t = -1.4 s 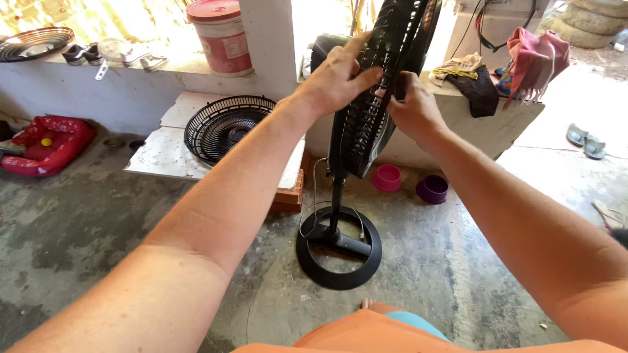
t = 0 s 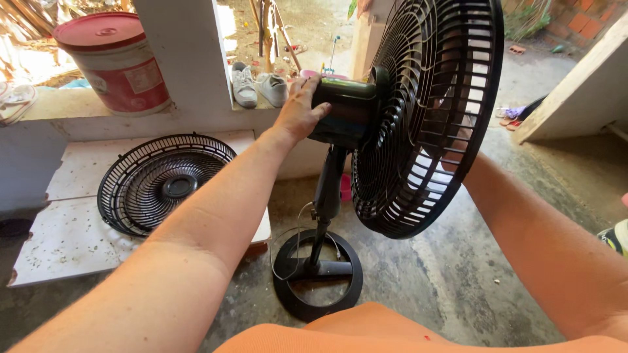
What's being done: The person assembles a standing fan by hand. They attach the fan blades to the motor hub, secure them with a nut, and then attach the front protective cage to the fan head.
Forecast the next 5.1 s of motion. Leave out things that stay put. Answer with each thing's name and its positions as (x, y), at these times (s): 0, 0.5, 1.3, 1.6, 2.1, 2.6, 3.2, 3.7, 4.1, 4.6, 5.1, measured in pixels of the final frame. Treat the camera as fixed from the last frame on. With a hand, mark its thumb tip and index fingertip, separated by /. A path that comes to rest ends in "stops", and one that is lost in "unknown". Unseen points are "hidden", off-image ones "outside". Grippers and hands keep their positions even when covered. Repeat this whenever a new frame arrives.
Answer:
black standing fan: (378, 123) (369, 122) (391, 122) (371, 116) (362, 117) (384, 116) (364, 118) (345, 122) (397, 141) (449, 151) (471, 149)
gray fan blades: (446, 118) (424, 123) (420, 120) (417, 118) (417, 118) (417, 118) (417, 118) (417, 118) (436, 127) (458, 137) (456, 146)
left hand: (329, 108)/(317, 75) (323, 100)/(312, 77) (455, 80)/(429, 14) (335, 79)/(320, 54) (315, 94)/(298, 69) (334, 125)/(339, 73) (344, 84)/(344, 44) (379, 44)/(373, 5) (491, 102)/(494, 50) (504, 81)/(502, 34) (461, 99)/(501, 48)
right hand: (427, 105)/(414, 108) (446, 112)/(436, 110) (511, 29)/(496, 21) (520, 47)/(496, 47) (344, 76)/(353, 52) (391, 71)/(395, 73) (374, 47)/(379, 45) (506, 30)/(510, 27) (476, 62)/(461, 51) (454, 96)/(448, 76) (466, 106)/(457, 74)

